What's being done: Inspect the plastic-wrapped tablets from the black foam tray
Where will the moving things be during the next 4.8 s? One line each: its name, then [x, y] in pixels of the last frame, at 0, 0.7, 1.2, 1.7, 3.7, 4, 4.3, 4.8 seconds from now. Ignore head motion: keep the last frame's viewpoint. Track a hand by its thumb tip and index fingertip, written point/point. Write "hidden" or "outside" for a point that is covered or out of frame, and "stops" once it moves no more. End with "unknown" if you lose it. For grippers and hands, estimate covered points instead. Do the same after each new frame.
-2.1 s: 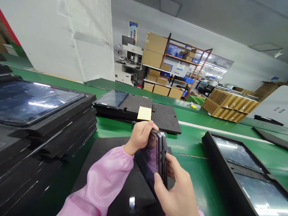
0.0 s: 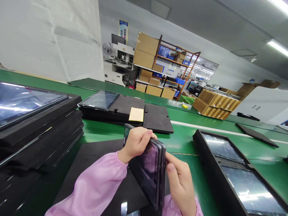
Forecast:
plastic-wrapped gray tablet: [162, 171] [138, 152] [138, 146] [142, 146] [147, 153] [148, 152] [149, 154] [151, 160]
plastic-wrapped gray tablet: [146, 168] [131, 154] [131, 150] [134, 149] [139, 155] [139, 154] [139, 156] [140, 163]
left hand: [153, 129]/[157, 143] [121, 104]/[127, 115] [123, 106]/[130, 112] [129, 106]/[134, 112] [137, 108]/[142, 115] [136, 108]/[141, 115] [138, 109]/[143, 115] [139, 115]/[146, 121]
right hand: [164, 161]/[152, 154] [135, 191]/[133, 158] [141, 191]/[136, 176] [145, 190]/[145, 178] unknown

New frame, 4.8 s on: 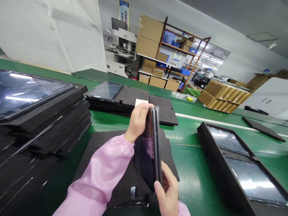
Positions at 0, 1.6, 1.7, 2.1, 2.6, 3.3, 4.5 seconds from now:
plastic-wrapped gray tablet: [159, 149] [158, 191] [157, 194] hidden [106, 209] [88, 167] [95, 165]
plastic-wrapped gray tablet: [148, 151] [145, 166] [144, 166] [141, 177] [100, 180] [89, 158] [90, 151]
left hand: [148, 104]/[153, 111] [140, 118]/[144, 127] [140, 121]/[145, 129] [121, 135]/[135, 138] [88, 192]/[105, 174] [108, 188]/[112, 168] [108, 190]/[113, 172]

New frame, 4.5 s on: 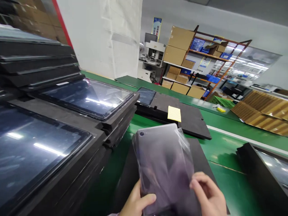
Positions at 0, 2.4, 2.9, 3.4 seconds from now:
plastic-wrapped gray tablet: [164, 171] [207, 181] stops
plastic-wrapped gray tablet: [135, 150] hidden hidden [159, 175]

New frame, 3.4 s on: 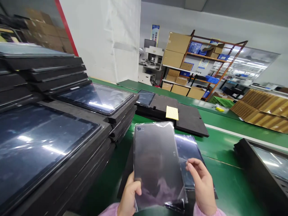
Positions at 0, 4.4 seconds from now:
plastic-wrapped gray tablet: [157, 165] outside
left hand: [139, 189]/[139, 180] [144, 175]/[141, 156]
right hand: [186, 162]/[185, 162] [215, 180]/[214, 171]

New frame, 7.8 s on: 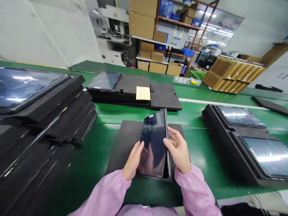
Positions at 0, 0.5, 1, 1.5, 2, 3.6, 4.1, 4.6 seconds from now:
plastic-wrapped gray tablet: [154, 144] [147, 139] [146, 137] [145, 137] [147, 142] [145, 142] [150, 144] [151, 137]
clear plastic film: [152, 144] [145, 140] [144, 140] [143, 140] [143, 145] [144, 145] [148, 146] [150, 139]
left hand: [143, 140]/[145, 140] [143, 128]/[144, 134] stops
right hand: [163, 137]/[165, 129] [146, 137]/[155, 133] [147, 132]/[154, 136] [148, 129]/[151, 135] [148, 137]/[154, 142] [148, 144]/[158, 147] [161, 121]/[161, 137] [162, 115]/[159, 127]

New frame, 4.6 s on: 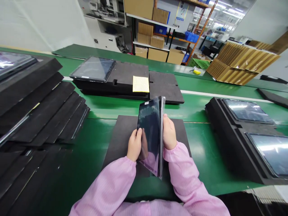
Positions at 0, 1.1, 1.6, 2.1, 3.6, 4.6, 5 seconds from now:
plastic-wrapped gray tablet: [151, 137] [150, 136] [150, 137] [152, 127] [146, 141] [154, 135] [156, 137]
clear plastic film: [149, 137] [149, 136] [149, 137] [151, 127] [144, 141] [152, 135] [154, 137]
left hand: [141, 128]/[142, 132] [142, 128]/[143, 132] [142, 128]/[143, 131] [138, 115]/[140, 117] [124, 106]/[132, 114] [132, 107]/[142, 111] [136, 108]/[144, 110]
right hand: [164, 112]/[160, 126] [165, 113]/[161, 126] [164, 113]/[161, 127] [170, 113]/[165, 131] [155, 138]/[153, 148] [162, 139]/[165, 145] [167, 142]/[171, 145]

